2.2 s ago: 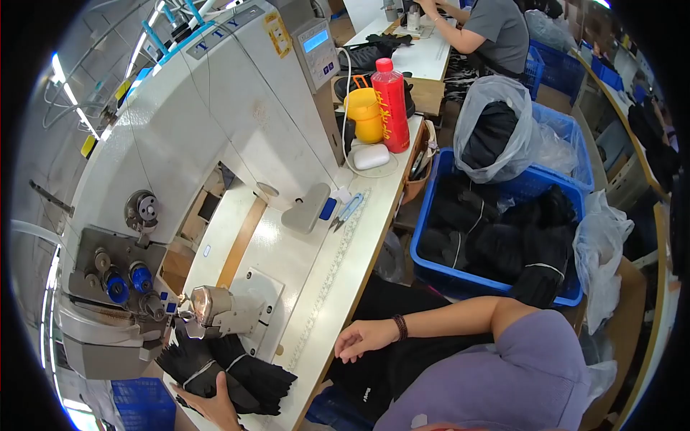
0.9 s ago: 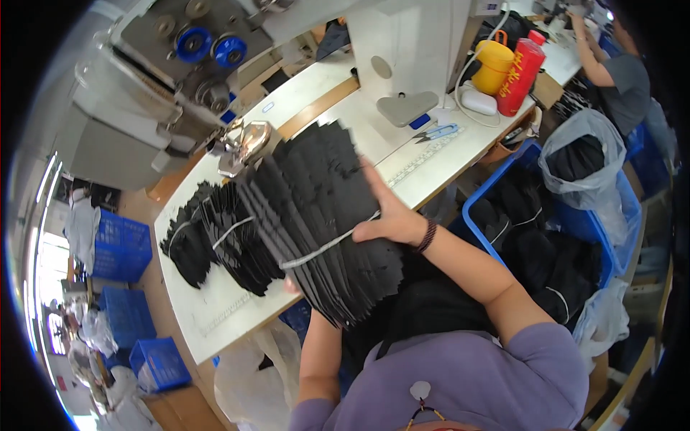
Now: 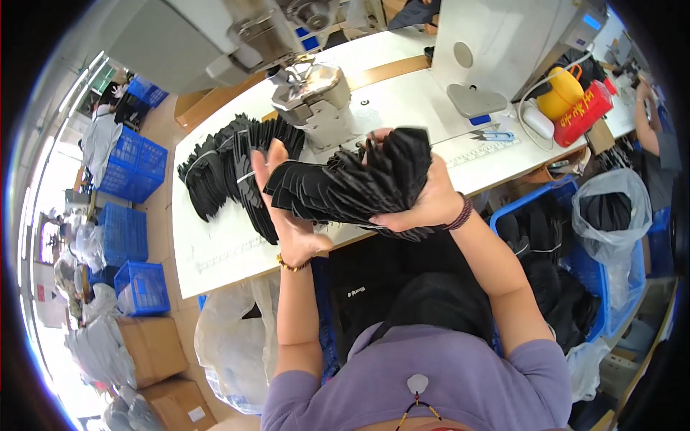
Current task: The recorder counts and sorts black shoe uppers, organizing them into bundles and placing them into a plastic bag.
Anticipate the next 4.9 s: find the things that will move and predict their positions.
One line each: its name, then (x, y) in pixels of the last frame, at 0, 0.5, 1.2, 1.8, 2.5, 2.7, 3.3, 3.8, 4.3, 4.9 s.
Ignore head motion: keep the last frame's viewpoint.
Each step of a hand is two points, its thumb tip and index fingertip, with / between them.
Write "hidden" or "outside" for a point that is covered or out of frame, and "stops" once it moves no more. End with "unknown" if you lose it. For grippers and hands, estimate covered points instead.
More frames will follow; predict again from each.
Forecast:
tied bundle of black shoe uppers: (354, 189) (323, 211) (336, 211) (364, 184) (356, 190) (356, 190) (357, 184) stops
left hand: (329, 251)/(259, 155) (363, 224)/(270, 148) (372, 226)/(344, 163) (374, 203)/(326, 104) (364, 198)/(351, 141) (359, 198)/(346, 145) (352, 185)/(336, 142) (337, 187)/(324, 140) (357, 190)/(342, 141) (358, 192)/(344, 141)
right hand: (377, 229)/(371, 137) (362, 256)/(347, 189) (357, 252)/(343, 178) (385, 199)/(392, 147) (373, 208)/(383, 145) (370, 211)/(384, 145) (366, 202)/(376, 176) (366, 202)/(379, 179) (388, 185)/(379, 175) (382, 183)/(387, 158)

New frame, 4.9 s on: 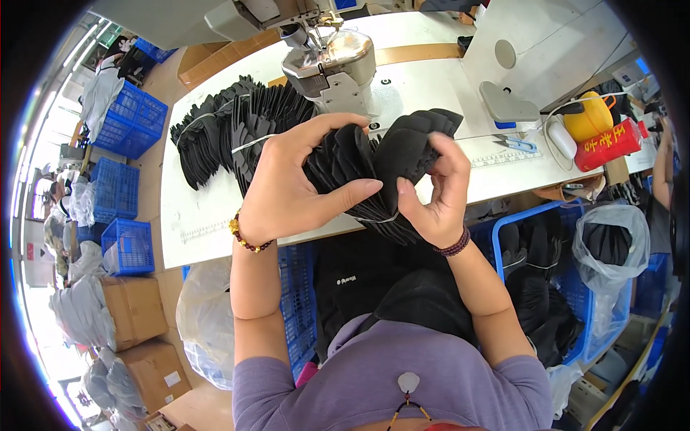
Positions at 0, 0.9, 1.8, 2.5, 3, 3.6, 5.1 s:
tied bundle of black shoe uppers: (372, 172) (378, 170) (380, 171) (379, 168) (379, 172) (374, 186) (371, 180)
left hand: (372, 186)/(365, 124) (366, 182)/(364, 109) (368, 194)/(365, 111) (375, 189)/(369, 116) (343, 198)/(335, 154) (333, 242)/(327, 209) (337, 237)/(328, 204)
right hand: (398, 177)/(410, 151) (390, 182)/(405, 159) (380, 188)/(395, 161) (398, 177)/(402, 152) (423, 164)/(437, 136) (381, 205)/(395, 183) (378, 210)/(392, 179)

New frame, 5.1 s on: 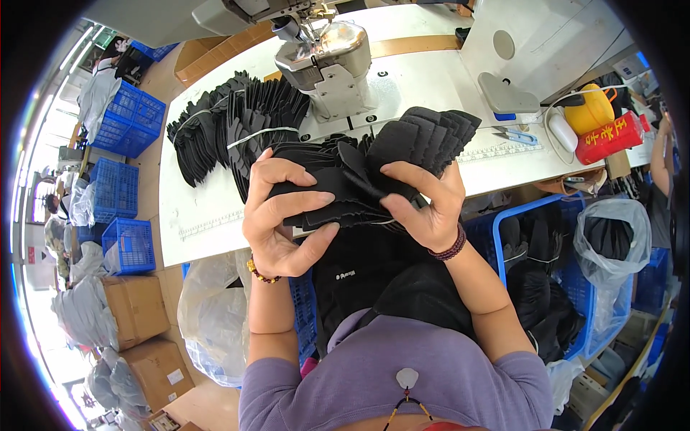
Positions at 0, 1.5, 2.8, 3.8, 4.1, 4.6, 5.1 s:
tied bundle of black shoe uppers: (367, 172) (357, 170) (355, 161) (356, 158) (357, 158) (355, 156) (349, 158)
left hand: (332, 232)/(322, 197) (325, 226)/(302, 193) (334, 204)/(310, 163) (332, 203)/(320, 150) (326, 204)/(317, 145) (325, 204)/(300, 125) (336, 201)/(300, 123)
right hand: (374, 203)/(389, 172) (377, 195)/(378, 170) (373, 185)/(368, 161) (379, 182)/(366, 162) (372, 186)/(367, 161) (368, 187)/(360, 169) (364, 193)/(360, 173)

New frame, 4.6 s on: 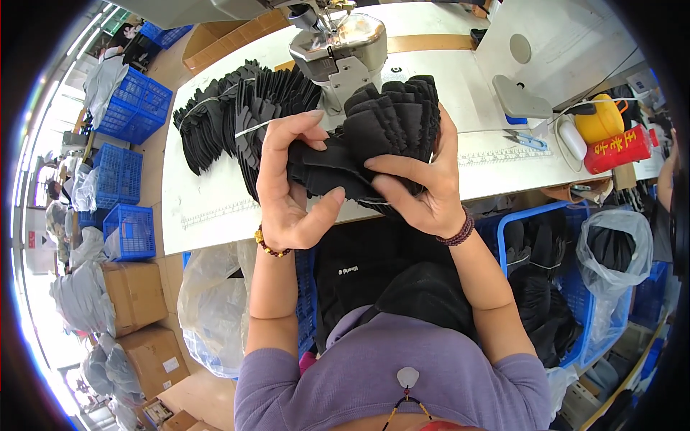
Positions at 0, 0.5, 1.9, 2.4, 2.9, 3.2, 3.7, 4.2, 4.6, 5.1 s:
tied bundle of black shoe uppers: (368, 151) (362, 153) (371, 153) (374, 152) (383, 152) (392, 153) (410, 157) (404, 148) (403, 143) (402, 141)
left hand: (336, 199)/(314, 116) (347, 196)/(315, 114) (360, 194)/(337, 151) (352, 191)/(339, 144) (366, 198)/(357, 122) (384, 199)/(374, 121) (398, 198)/(393, 141) (381, 183)/(377, 129) (376, 173)/(370, 117) (365, 166)/(372, 106)
right hand: (378, 183)/(372, 164) (374, 190)/(372, 168) (390, 176)/(384, 159) (389, 170)/(382, 149) (391, 172)/(392, 153) (403, 166)/(403, 139) (403, 188)/(416, 151) (395, 179)/(407, 142) (407, 155)/(400, 137) (388, 162)/(402, 132)

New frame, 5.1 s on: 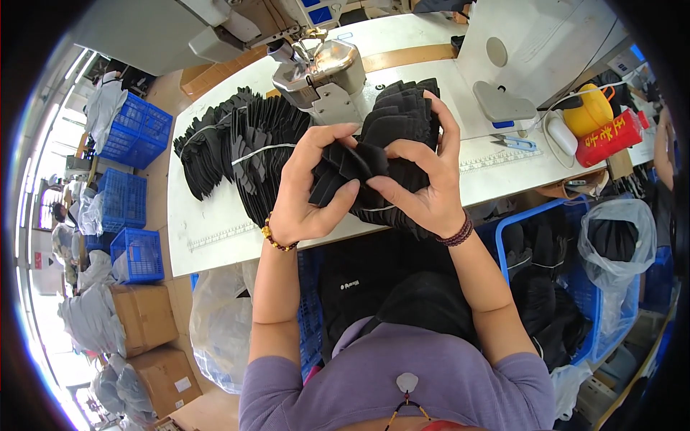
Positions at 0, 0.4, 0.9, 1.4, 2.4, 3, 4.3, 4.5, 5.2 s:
tied bundle of black shoe uppers: (383, 159) (378, 157) (376, 160) (378, 158) (371, 164) (377, 173) (379, 161) (377, 161) (375, 156)
left hand: (350, 186)/(351, 129) (357, 189)/(346, 126) (354, 196)/(341, 126) (358, 210)/(350, 138) (351, 209)/(322, 143) (341, 222)/(320, 164) (363, 198)/(329, 161) (361, 198)/(328, 160) (356, 189)/(327, 151)
right hand: (372, 181)/(383, 151) (387, 171)/(373, 156) (377, 174)/(382, 158) (379, 161)/(386, 144) (374, 162)/(365, 150) (396, 160)/(397, 151) (383, 160)/(396, 119) (375, 168)/(374, 143) (372, 171)/(371, 149)

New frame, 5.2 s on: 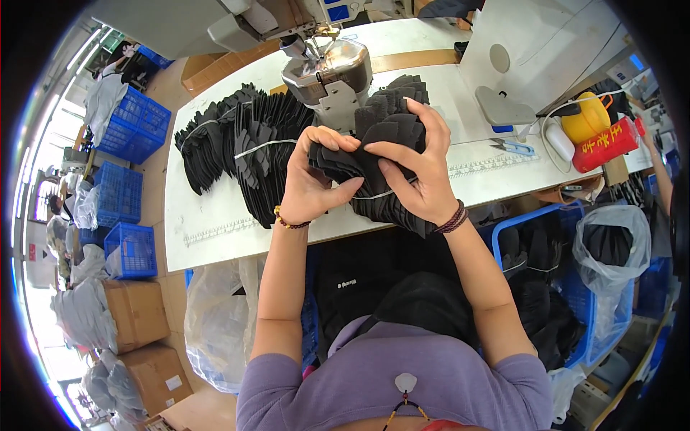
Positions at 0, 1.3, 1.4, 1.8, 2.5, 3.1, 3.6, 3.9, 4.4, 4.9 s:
tied bundle of black shoe uppers: (379, 154) (375, 153) (376, 153) (367, 155) (369, 158) (395, 160) (406, 159) (406, 160) (404, 158) (407, 154)
left hand: (359, 186)/(333, 148) (363, 190)/(341, 137) (359, 190)/(341, 137) (333, 197)/(331, 144) (336, 197)/(332, 142) (365, 222)/(350, 153) (377, 229)/(368, 178) (375, 229)/(360, 193) (384, 221)/(358, 190) (403, 251)/(358, 175)
right hand: (376, 169)/(376, 147) (377, 160)/(370, 147) (372, 166)/(370, 151) (363, 178)/(366, 161) (363, 174)/(360, 149) (376, 199)/(388, 184) (381, 213)/(402, 193) (375, 226)/(402, 191) (385, 196)/(412, 178) (387, 193)/(418, 164)

